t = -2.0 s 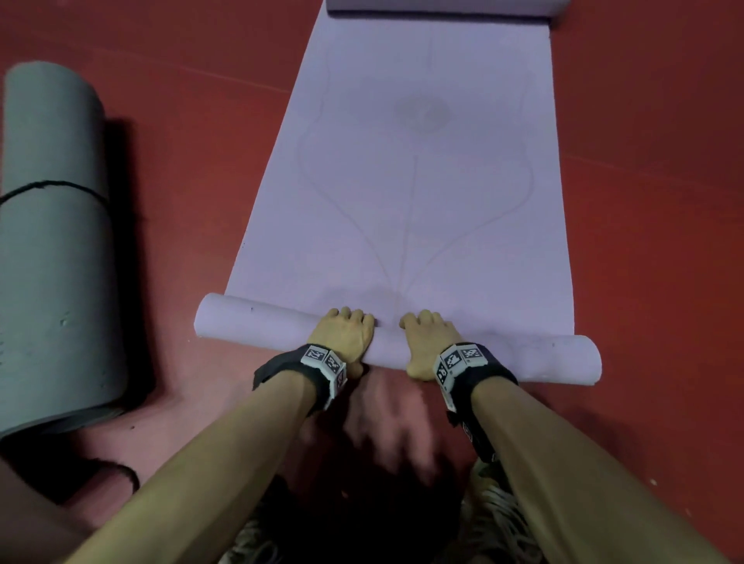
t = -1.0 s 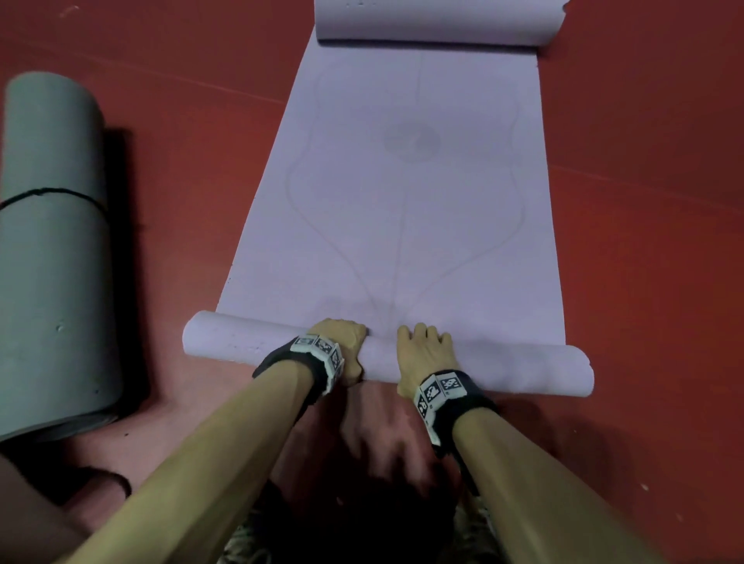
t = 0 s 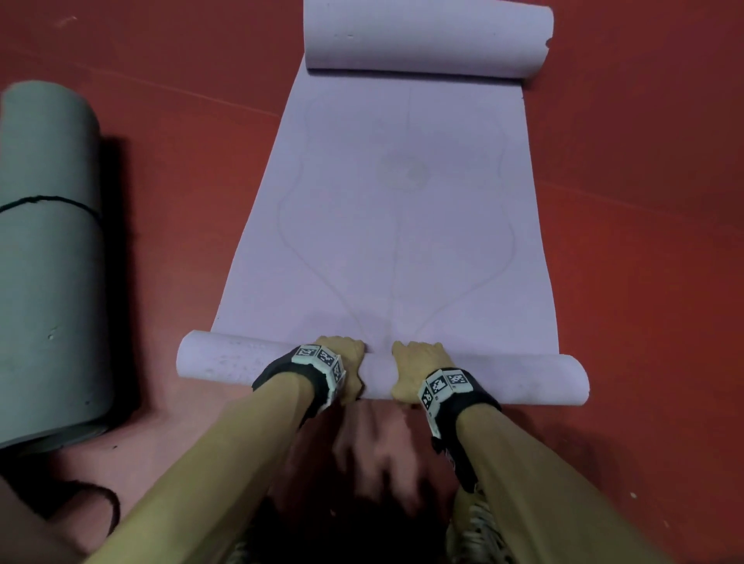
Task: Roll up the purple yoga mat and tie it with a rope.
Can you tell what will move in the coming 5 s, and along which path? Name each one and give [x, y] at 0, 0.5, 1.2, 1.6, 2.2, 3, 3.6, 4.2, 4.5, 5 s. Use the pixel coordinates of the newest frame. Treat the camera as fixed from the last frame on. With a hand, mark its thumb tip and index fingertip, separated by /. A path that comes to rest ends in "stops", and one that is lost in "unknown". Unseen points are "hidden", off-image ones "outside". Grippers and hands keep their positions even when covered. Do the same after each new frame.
purple yoga mat: [398, 223] [398, 220] [400, 222] [397, 214] [401, 212] [404, 211] [401, 226] [397, 225] [400, 219] [393, 246]
left hand: [348, 395]/[361, 359] [351, 362]/[358, 340] [334, 361]/[340, 344] [345, 375]/[362, 340] [329, 372]/[340, 333] [324, 367]/[335, 325] [327, 402]/[336, 346] [327, 386]/[339, 330] [321, 374]/[328, 331] [316, 415]/[326, 371]
right hand: [400, 385]/[399, 358] [403, 380]/[398, 346] [399, 377]/[396, 341] [417, 387]/[409, 348] [413, 379]/[404, 337] [423, 377]/[407, 333] [417, 397]/[403, 360] [406, 380]/[398, 331] [406, 381]/[395, 340] [400, 417]/[394, 360]

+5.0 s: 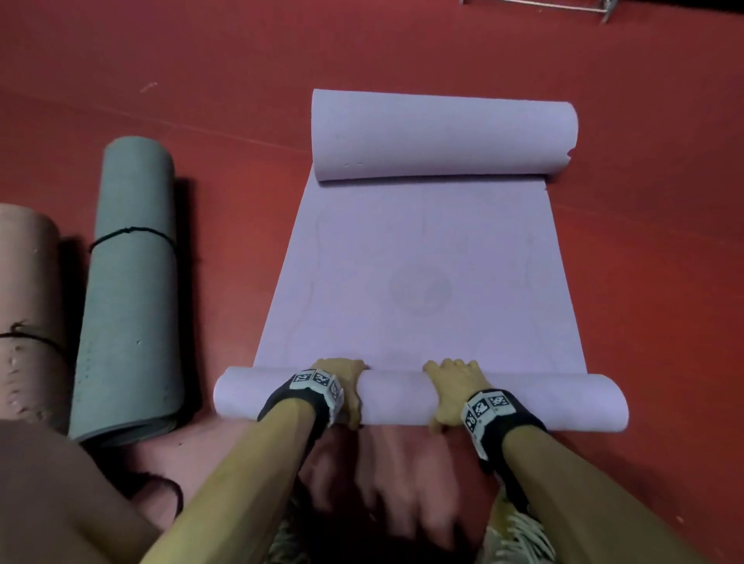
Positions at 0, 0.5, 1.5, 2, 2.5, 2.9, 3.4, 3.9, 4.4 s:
purple yoga mat: [425, 267] [426, 257] [419, 281] [425, 276] [420, 269] [424, 274] [417, 281] [425, 288] [420, 294]
left hand: [355, 423]/[364, 383] [356, 404]/[366, 357] [356, 427]/[373, 384] [350, 411]/[357, 363] [359, 413]/[363, 358] [352, 428]/[359, 360] [353, 427]/[362, 388] [363, 430]/[368, 362] [355, 427]/[365, 379]
right hand: [435, 427]/[427, 374] [425, 415]/[417, 347] [426, 436]/[416, 366] [426, 425]/[411, 370] [431, 407]/[414, 355] [431, 410]/[411, 363] [449, 432]/[431, 362] [448, 421]/[431, 375] [431, 434]/[428, 369]

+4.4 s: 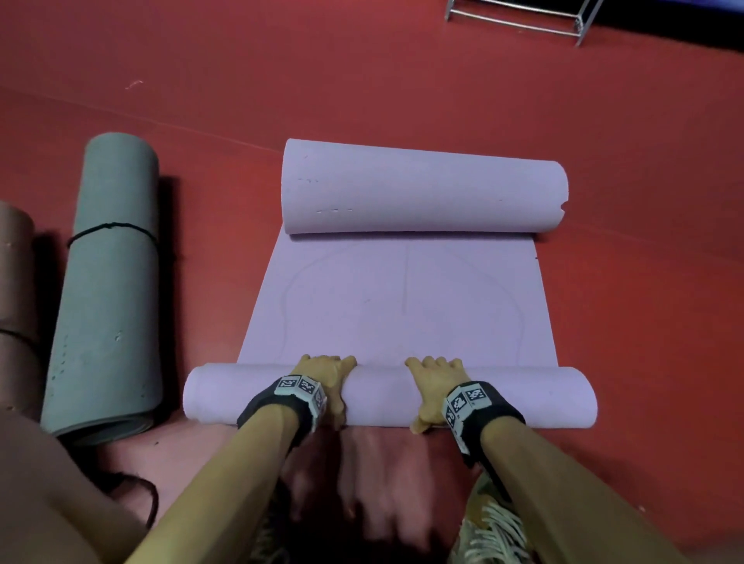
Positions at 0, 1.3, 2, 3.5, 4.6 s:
left hand: [338, 422]/[349, 376] [341, 414]/[350, 352] [346, 412]/[353, 354] [346, 410]/[350, 367] [356, 403]/[355, 340]
right hand: [412, 428]/[411, 366] [413, 417]/[405, 372] [415, 412]/[405, 358] [413, 415]/[400, 348] [416, 399]/[400, 343]

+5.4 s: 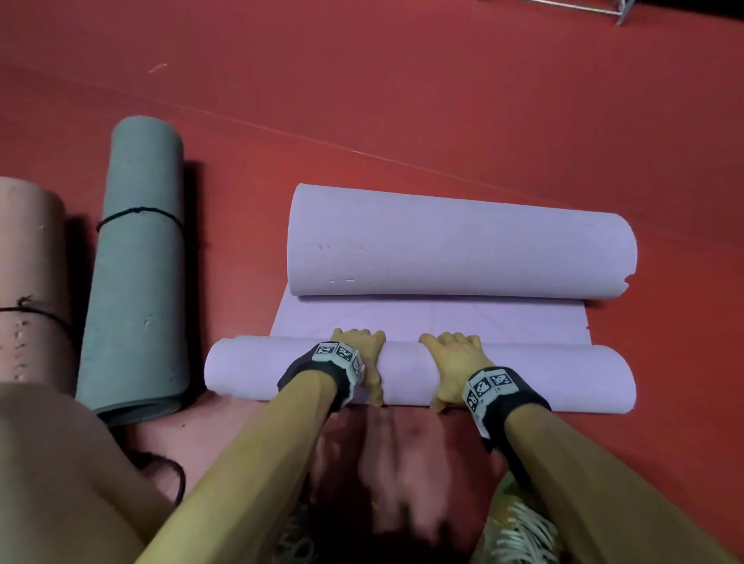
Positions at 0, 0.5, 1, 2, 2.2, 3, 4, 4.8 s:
purple yoga mat: [435, 312] [440, 319] [438, 316] [434, 319] [432, 321] [422, 335] [418, 330] [423, 337]
left hand: [376, 403]/[377, 352] [373, 401]/[384, 342] [379, 400]/[386, 335] [379, 401]/[382, 327] [375, 398]/[380, 330] [377, 410]/[379, 351] [378, 406]/[384, 350] [370, 413]/[379, 354]
right hand: [436, 408]/[423, 344] [432, 406]/[420, 345] [429, 405]/[421, 344] [445, 400]/[431, 336] [441, 401]/[427, 336] [445, 412]/[438, 346] [448, 413]/[440, 340] [447, 420]/[439, 338]

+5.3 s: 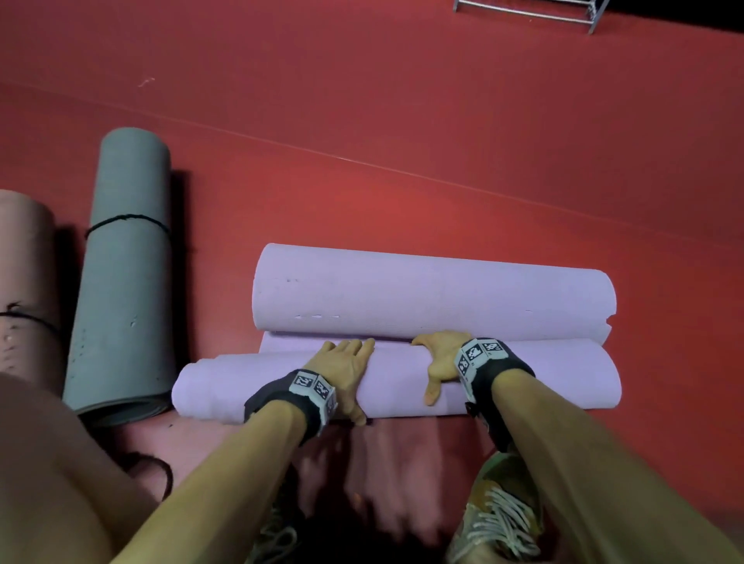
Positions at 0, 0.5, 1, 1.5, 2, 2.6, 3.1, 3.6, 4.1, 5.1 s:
purple yoga mat: [407, 340] [392, 337] [401, 346] [393, 334] [400, 340] [397, 346] [388, 341] [403, 350] stops
left hand: [362, 421]/[368, 339] [353, 418]/[359, 380] [370, 430]/[371, 347] [365, 416]/[371, 366] [367, 420]/[362, 342] [365, 421]/[364, 353] [365, 420]/[368, 367] [374, 431]/[370, 346] [373, 415]/[371, 364] [376, 406]/[371, 347]
right hand: [427, 404]/[412, 341] [432, 416]/[422, 334] [425, 401]/[416, 360] [432, 417]/[420, 338] [431, 398]/[413, 345] [427, 405]/[410, 348] [428, 414]/[412, 332] [430, 402]/[409, 356] [423, 398]/[417, 321] [434, 401]/[422, 342]

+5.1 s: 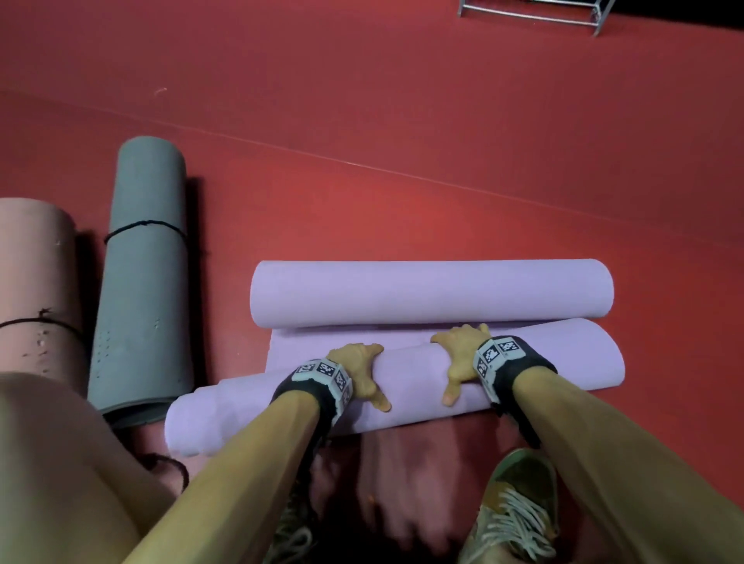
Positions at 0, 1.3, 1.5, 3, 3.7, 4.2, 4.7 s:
purple yoga mat: [409, 349] [404, 347] [400, 344] [404, 354] [402, 356] [404, 368] [403, 370]
left hand: [388, 407]/[382, 349] [377, 418]/[376, 366] [376, 409]/[379, 368] [385, 407]/[384, 347] [381, 409]/[375, 331] [382, 411]/[385, 345] [372, 419]/[372, 347]
right hand: [445, 403]/[433, 344] [425, 386]/[414, 309] [440, 407]/[429, 331] [426, 397]/[408, 323] [425, 383]/[399, 323] [426, 399]/[407, 343] [428, 394]/[409, 341]

